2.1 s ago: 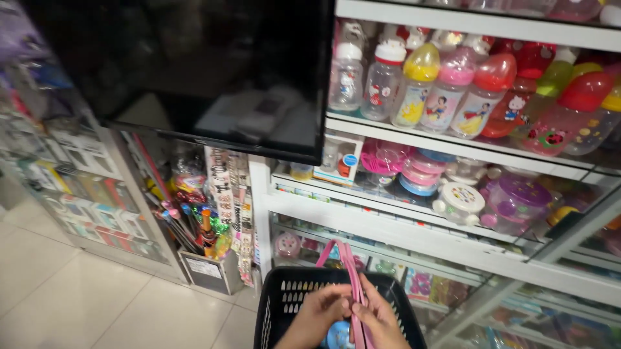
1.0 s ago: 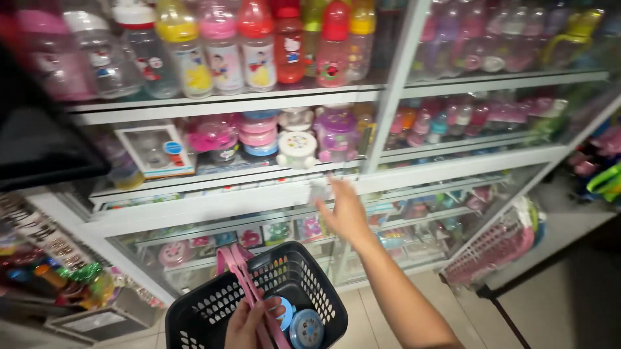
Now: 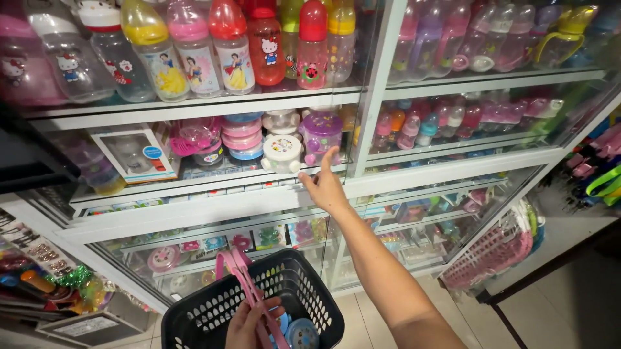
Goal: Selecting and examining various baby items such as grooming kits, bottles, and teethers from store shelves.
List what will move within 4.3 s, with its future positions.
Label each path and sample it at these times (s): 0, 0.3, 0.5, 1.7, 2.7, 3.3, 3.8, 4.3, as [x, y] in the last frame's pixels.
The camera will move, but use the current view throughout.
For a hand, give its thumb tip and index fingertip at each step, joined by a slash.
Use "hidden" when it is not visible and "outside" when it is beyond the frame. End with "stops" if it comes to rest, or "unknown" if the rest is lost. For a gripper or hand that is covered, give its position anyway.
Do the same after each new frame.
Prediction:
black shopping basket with pink handles: [254, 312] [259, 311] [259, 317] outside outside outside [242, 323] [266, 344]
sliding glass cabinet door: [427, 68] [413, 65] [403, 62] [300, 69] [263, 105] [269, 148] [269, 148] hidden
left hand: [257, 302]/[261, 293] [255, 299]/[258, 289] [254, 300]/[257, 290] [203, 320]/[207, 310] [181, 336]/[191, 329] [220, 337]/[226, 328] [262, 327]/[264, 327] [272, 338]/[274, 336]
right hand: [302, 175]/[341, 148] [289, 179]/[321, 145] [296, 172]/[318, 144] [198, 211]/[207, 172] [143, 234]/[147, 187] [208, 317]/[219, 327] [253, 312]/[257, 319] [277, 342]/outside

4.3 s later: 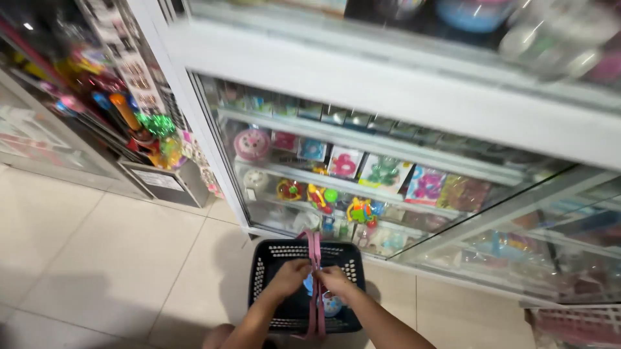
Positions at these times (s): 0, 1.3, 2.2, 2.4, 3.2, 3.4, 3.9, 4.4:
black shopping basket with pink handles: [307, 285] [309, 279] [346, 334] stops
sliding glass cabinet door: [354, 174] [387, 171] [439, 185] [463, 199] [539, 247] [558, 252] outside outside
left hand: [310, 267]/[313, 264] [276, 182]/[262, 168] [303, 197]/[303, 184] [320, 207]/[320, 195] [376, 236]/[384, 219] [390, 242]/[400, 228] [427, 226]/[444, 203] [433, 190]/[460, 162]
right hand: [313, 272]/[311, 281] [352, 267]/[364, 256] [323, 256]/[330, 239] [328, 256]/[340, 232] [363, 232]/[375, 215] [387, 236]/[399, 226] [457, 252]/[476, 245] [510, 216]/[581, 202]

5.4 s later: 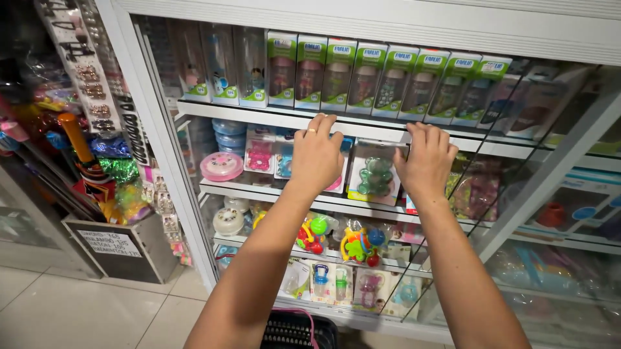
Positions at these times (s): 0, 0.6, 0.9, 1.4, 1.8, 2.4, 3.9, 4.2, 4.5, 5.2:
green bear teether pack: [375, 174] [375, 174] [376, 183] [370, 194] [375, 212] [384, 237] [390, 216] [389, 215] [399, 201] [375, 169]
left hand: [336, 154]/[337, 141] [318, 189]/[302, 174] [312, 189]/[295, 173] [314, 190]/[302, 178] [312, 191]/[301, 182] [311, 188]/[302, 183] [318, 185]/[308, 193] [319, 186]/[309, 193] [324, 185]/[310, 189] [328, 190]/[309, 193]
right hand: [398, 152]/[410, 126] [389, 175]/[409, 145] [375, 206]/[404, 187] [369, 210]/[387, 199] [391, 227]/[383, 223] [399, 246]/[388, 240] [409, 244]/[397, 244] [407, 244]/[396, 242] [410, 236]/[402, 236] [383, 195]/[397, 194]

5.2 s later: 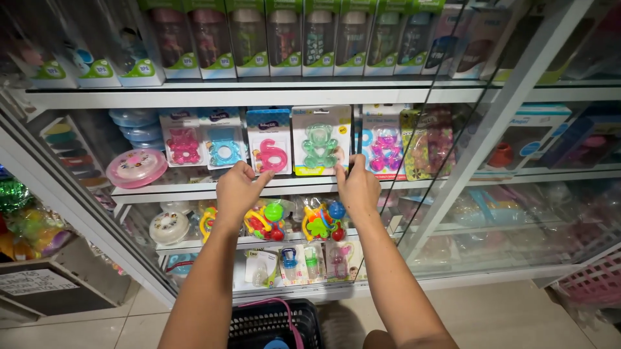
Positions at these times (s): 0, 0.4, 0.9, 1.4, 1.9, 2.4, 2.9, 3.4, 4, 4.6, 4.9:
green bear teether pack: [321, 142] [319, 148] [313, 157] [310, 154] [298, 157] stops
pink elephant teether pack: [270, 142] [270, 142] [270, 142] [267, 150] [249, 159] [251, 215] [325, 213] [280, 188] [267, 156] [257, 160] [255, 157]
left hand: [272, 174]/[251, 181] [272, 174]/[250, 173] [264, 176]/[243, 160] [261, 177]/[251, 171] [254, 189]/[247, 186] [252, 253]/[250, 243] [277, 296]/[275, 263] [283, 288]/[280, 261] [240, 271]/[235, 248] [216, 269]/[211, 249] [215, 265]/[210, 245]
right hand: [337, 167]/[352, 163] [337, 172]/[358, 142] [322, 172]/[365, 140] [326, 162]/[350, 153] [324, 180]/[356, 154] [284, 235]/[283, 225] [333, 214]/[314, 236] [316, 197]/[307, 201] [287, 173]/[302, 160] [279, 171]/[288, 144] [282, 190]/[296, 159]

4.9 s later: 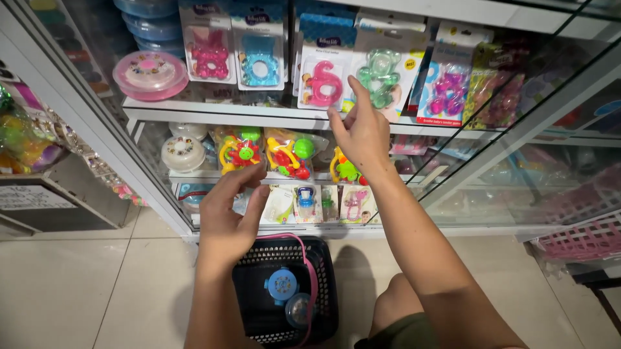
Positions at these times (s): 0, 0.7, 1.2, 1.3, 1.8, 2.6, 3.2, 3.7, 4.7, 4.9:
blue bear teether pack: [259, 53] [259, 53] [259, 53] [259, 53] [255, 44] [229, 94] [267, 145] [201, 130] [224, 72] [259, 48]
left hand: [266, 188]/[260, 166] [263, 183]/[255, 162] [261, 186]/[254, 164] [261, 186]/[253, 163] [259, 185]/[253, 163] [227, 171]/[201, 147] [248, 180]/[232, 167] [205, 176]/[186, 169] [216, 115]/[205, 109] [243, 74]/[231, 68]
right hand: [329, 115]/[351, 78] [300, 178]/[301, 167] [254, 89]/[279, 41] [255, 87]/[276, 38] [267, 87]/[277, 35] [258, 138]/[266, 95] [287, 166]/[297, 135] [252, 133]/[249, 97] [315, 185]/[318, 148] [336, 183]/[338, 150]

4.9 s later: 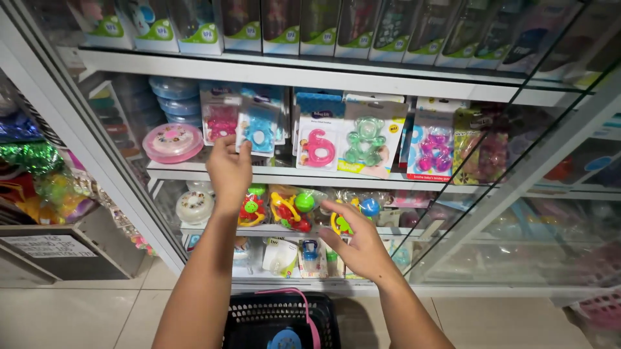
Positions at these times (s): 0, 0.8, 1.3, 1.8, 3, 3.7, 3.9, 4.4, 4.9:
blue bear teether pack: [258, 124] [271, 132] [271, 132] [271, 132] [271, 132] [271, 132] [271, 132] [271, 132] hidden
colorful baby rattle in clear bag: [355, 213] [355, 213] [355, 213] [355, 213] [351, 226] [335, 269] [342, 263] [334, 275] [320, 267]
left hand: [246, 143]/[236, 139] [268, 178]/[261, 170] [375, 235]/[370, 220] [410, 212]/[407, 193] [341, 242]/[321, 221] [318, 257]/[314, 255] [320, 259]/[298, 238] [313, 260]/[308, 243] [289, 252]/[292, 244]
right hand: [320, 235]/[322, 205] [357, 245]/[355, 225] [387, 236]/[400, 217] [386, 240]/[404, 215] [351, 250]/[364, 226] [340, 268]/[343, 239] [359, 250]/[352, 233] [350, 258]/[346, 232] [350, 255]/[340, 224]

